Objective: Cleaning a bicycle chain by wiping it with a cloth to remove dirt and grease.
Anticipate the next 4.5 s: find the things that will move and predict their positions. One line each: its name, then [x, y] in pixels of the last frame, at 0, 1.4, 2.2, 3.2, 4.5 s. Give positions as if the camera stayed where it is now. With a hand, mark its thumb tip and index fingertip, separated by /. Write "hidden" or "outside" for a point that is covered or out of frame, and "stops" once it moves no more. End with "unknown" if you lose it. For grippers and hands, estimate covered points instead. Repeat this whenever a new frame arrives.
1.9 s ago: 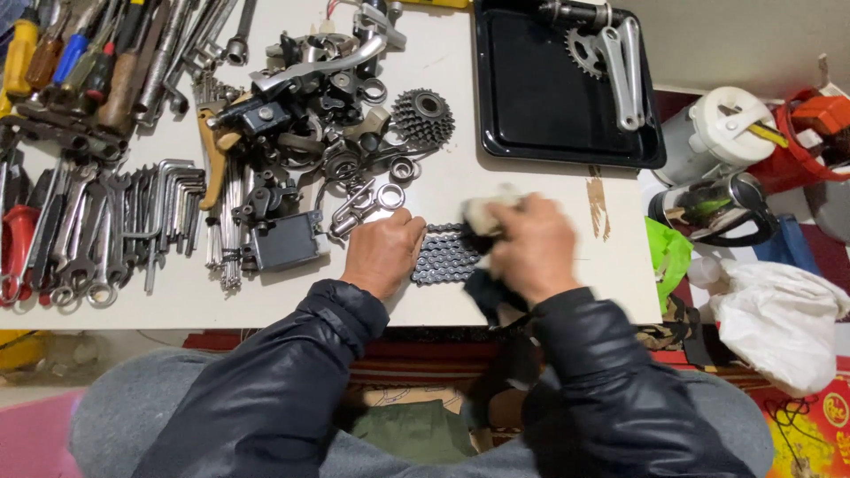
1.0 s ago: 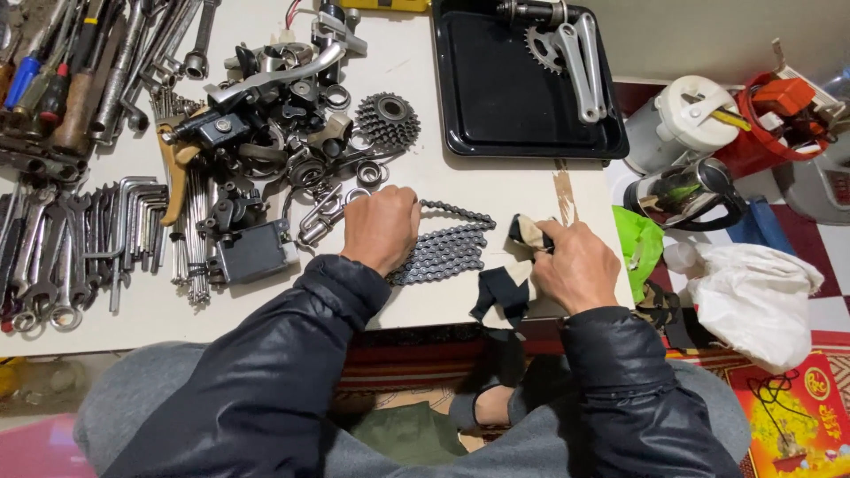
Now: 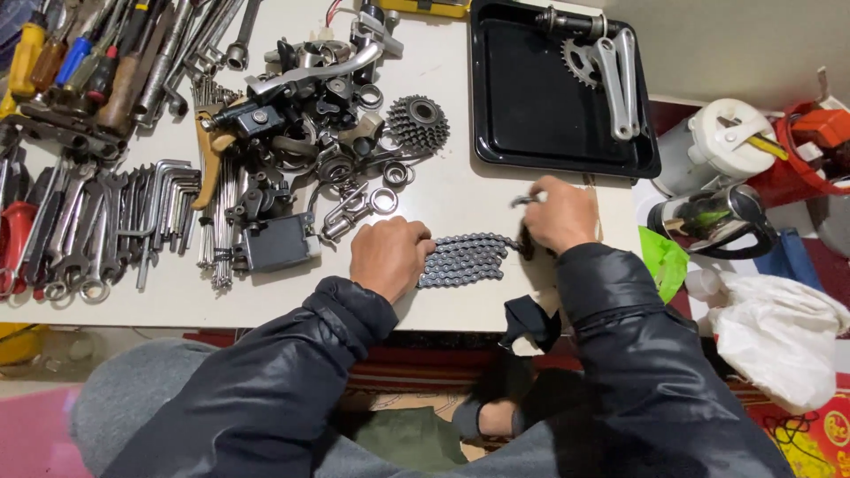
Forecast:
black and cream cloth: [530, 323] [574, 289] [512, 214] [485, 215] [592, 216]
right hand: [533, 207]/[533, 195] [580, 298]/[585, 274] [526, 210]/[525, 202] [493, 224]/[489, 228] [593, 228]/[587, 218]

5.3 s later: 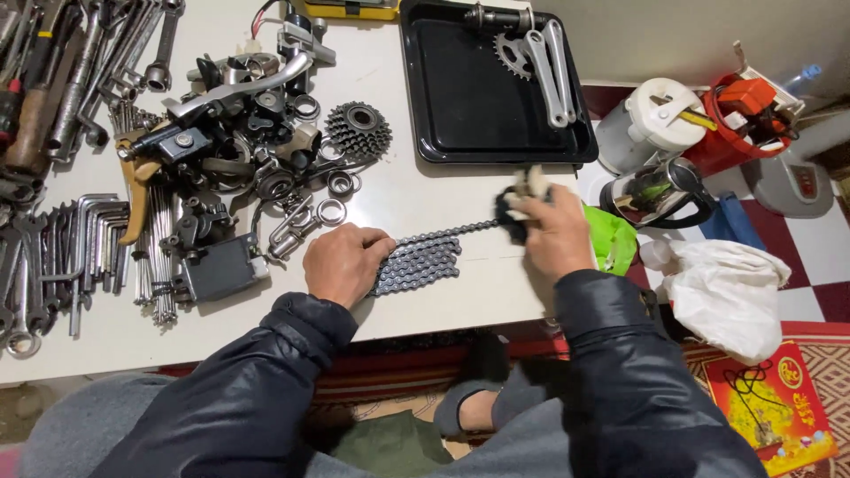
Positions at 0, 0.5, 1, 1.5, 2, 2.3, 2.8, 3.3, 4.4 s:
bicycle chain: [420, 259] [405, 270] [423, 257] [406, 270] [401, 267] [412, 263] [416, 260] [421, 261] [358, 265]
black and cream cloth: [519, 206] [426, 219] [566, 206] [429, 220] [439, 223] [449, 213] [466, 212] [474, 213] [514, 195]
left hand: [389, 242]/[387, 241] [390, 243]/[387, 243] [390, 242]/[388, 242] [390, 243]/[387, 244] [391, 241]/[386, 242] [388, 241]/[386, 243] [387, 239]/[385, 241] [399, 243]/[376, 247] [336, 308]/[307, 292]
right hand: [522, 214]/[516, 210] [437, 238]/[426, 238] [574, 229]/[564, 213] [442, 245]/[428, 227] [448, 233]/[452, 191] [465, 234]/[456, 220] [484, 235]/[473, 222] [479, 235]/[475, 220] [520, 212]/[518, 199]

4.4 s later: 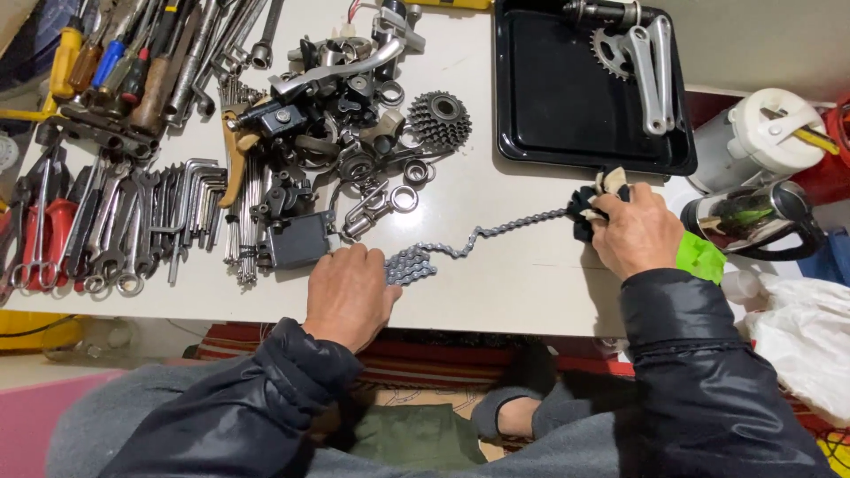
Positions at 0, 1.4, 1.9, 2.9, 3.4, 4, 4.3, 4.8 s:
bicycle chain: [425, 255] [508, 232] [416, 259] [413, 260] [413, 262] [423, 252] [418, 259] [418, 260]
black and cream cloth: [594, 203] [423, 233] [437, 243] [433, 241] [428, 242] [470, 238] [450, 247] [449, 246]
left hand: [399, 294]/[374, 274] [415, 278]/[404, 250] [422, 282]/[409, 249] [418, 281]/[410, 249] [416, 274]/[413, 249] [421, 284]/[410, 251] stops
right hand: [599, 221]/[599, 207] [419, 256]/[416, 250] [454, 257]/[443, 216] [445, 258]/[442, 244] [434, 265]/[428, 244] [483, 255]/[473, 237] [466, 259]/[456, 247] [458, 255]/[451, 231]

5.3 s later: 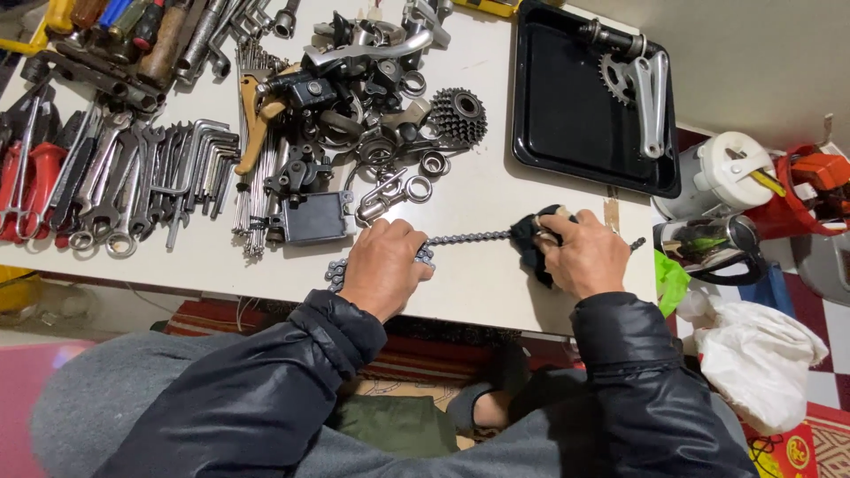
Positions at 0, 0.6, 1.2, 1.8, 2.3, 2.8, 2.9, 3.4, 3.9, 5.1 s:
bicycle chain: [438, 240] [442, 236] [457, 249] [408, 250] stops
black and cream cloth: [537, 239] [542, 234] [517, 255] [520, 258] [553, 257] [536, 258] [547, 252] [532, 259] [599, 252] [608, 255]
left hand: [428, 275]/[421, 243] [428, 272]/[418, 238] [441, 259]/[436, 225] [512, 248]/[516, 230] [514, 279]/[506, 260] [513, 270]/[506, 264] [511, 269]/[502, 265] [511, 269]/[503, 267] [509, 270]/[502, 269] [505, 275]/[500, 271]
right hand: [544, 244]/[543, 226] [548, 238]/[550, 218] [521, 261]/[523, 244] [522, 264]/[525, 246] [569, 253]/[573, 242] [531, 266]/[538, 247] [552, 264]/[552, 244] [539, 271]/[537, 253] [604, 253]/[614, 240] [615, 261]/[621, 245]

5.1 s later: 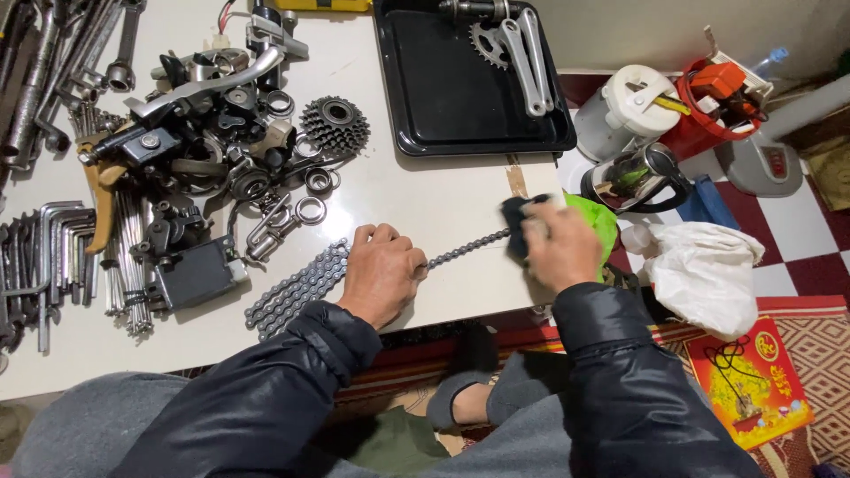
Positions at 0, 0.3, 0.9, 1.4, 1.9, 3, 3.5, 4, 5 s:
bicycle chain: [312, 281] [312, 281] [315, 274] [319, 272] [317, 272] [320, 274] [412, 223] [375, 237] [388, 235]
black and cream cloth: [523, 223] [553, 211] [467, 273] [478, 276] stops
left hand: [425, 273]/[419, 270] [424, 273]/[419, 270] [420, 247]/[414, 246] [420, 232]/[415, 233] [443, 221]/[439, 221] [423, 239]/[425, 233] [385, 241]/[384, 223] [334, 299]/[304, 251] [317, 296]/[313, 284]
right hand: [529, 228]/[530, 211] [561, 211]/[566, 197] [484, 272]/[483, 269] [525, 223]/[535, 223] [488, 219]/[497, 232] [522, 223]/[511, 202] [483, 214]/[509, 211] [477, 203]/[489, 187] [535, 195]/[553, 206]

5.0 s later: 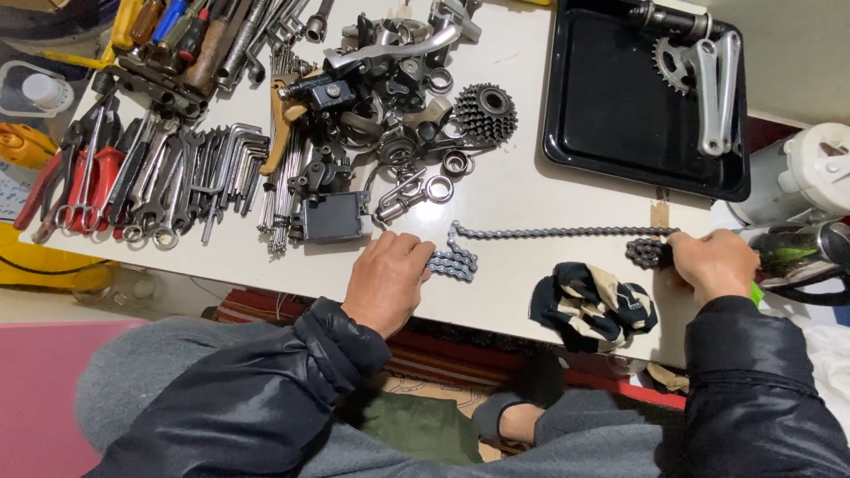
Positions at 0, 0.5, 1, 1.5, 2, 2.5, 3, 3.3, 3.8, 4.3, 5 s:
bicycle chain: [505, 234] [527, 234] [549, 233] [550, 235] [535, 236] [542, 236] [496, 242] [463, 245] [558, 243] [505, 247] [581, 242]
black and cream cloth: [592, 307] [592, 307] [592, 307] [592, 307] [592, 307] [573, 291] [544, 229] [504, 232] [449, 244] [610, 241] [471, 241]
left hand: [423, 270]/[424, 258] [408, 273]/[402, 266] [414, 273]/[410, 250] [412, 272]/[408, 247] [413, 269]/[414, 247] [425, 272]/[417, 244] [425, 267]/[419, 247] stops
right hand: [681, 239]/[696, 257] [707, 241]/[730, 273] [671, 249]/[696, 237] [659, 258]/[692, 239] [659, 242]/[702, 240] [584, 308]/[583, 273] [549, 239]/[556, 219] [511, 239]/[505, 230] [472, 248]/[459, 228] [635, 246]/[622, 234] [497, 255]/[490, 225]

